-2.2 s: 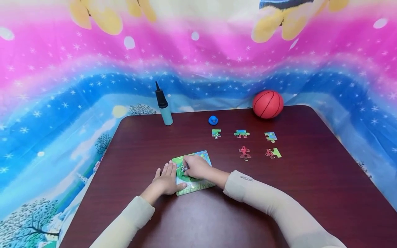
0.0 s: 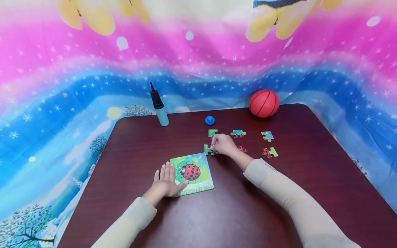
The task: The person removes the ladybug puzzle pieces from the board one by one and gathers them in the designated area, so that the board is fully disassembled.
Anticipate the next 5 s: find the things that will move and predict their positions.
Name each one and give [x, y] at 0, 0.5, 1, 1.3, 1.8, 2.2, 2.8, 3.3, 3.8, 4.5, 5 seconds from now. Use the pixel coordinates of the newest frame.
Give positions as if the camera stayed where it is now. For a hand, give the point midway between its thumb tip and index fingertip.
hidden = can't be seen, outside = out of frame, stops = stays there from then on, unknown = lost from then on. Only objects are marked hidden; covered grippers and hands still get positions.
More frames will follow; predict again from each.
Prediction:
square ladybug puzzle board: [192, 174] [187, 177] [183, 177] [184, 177] [184, 177] [185, 178] stops
lime and white corner puzzle piece: [206, 183] [206, 183] [198, 187] [199, 186] [199, 186] [199, 182] [215, 183] [267, 182] [282, 180] stops
right hand: [213, 147] [216, 147] [196, 182] [198, 183] [199, 182] [197, 180] [215, 181] [268, 179] [284, 177] [276, 168] [241, 166]

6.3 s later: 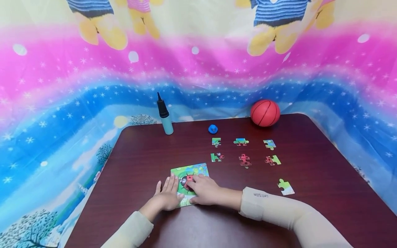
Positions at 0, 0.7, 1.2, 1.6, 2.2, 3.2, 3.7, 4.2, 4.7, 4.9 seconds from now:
green and white edge puzzle piece with ladybug legs: [190, 198] [191, 197] [191, 197] [192, 196] [201, 188] [248, 180] stops
green and white corner puzzle piece: [183, 201] [183, 201] [183, 201] [183, 201] [183, 201] [183, 201] [183, 201] [180, 201] [177, 195] [176, 194]
right hand: [190, 196] [194, 197] [197, 194] [197, 192] [209, 183] [254, 174] [193, 196] [182, 200] [183, 200] [179, 194]

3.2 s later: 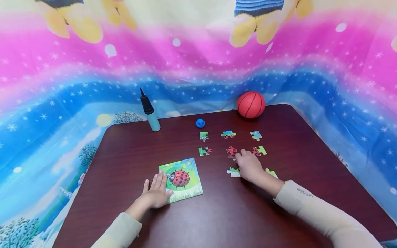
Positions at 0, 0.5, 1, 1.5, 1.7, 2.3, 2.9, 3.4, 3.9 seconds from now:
green and white corner puzzle piece: [172, 197] [172, 197] [169, 197] [165, 192] [164, 191] [161, 189] [162, 190] [189, 174] [206, 173]
left hand: [171, 182] [172, 182] [170, 181] [167, 187] [166, 187] [162, 186] [163, 186] unknown
right hand: [241, 166] [181, 192] [171, 197] [171, 196] [167, 191] [164, 190] [163, 184] [188, 169] [207, 167]

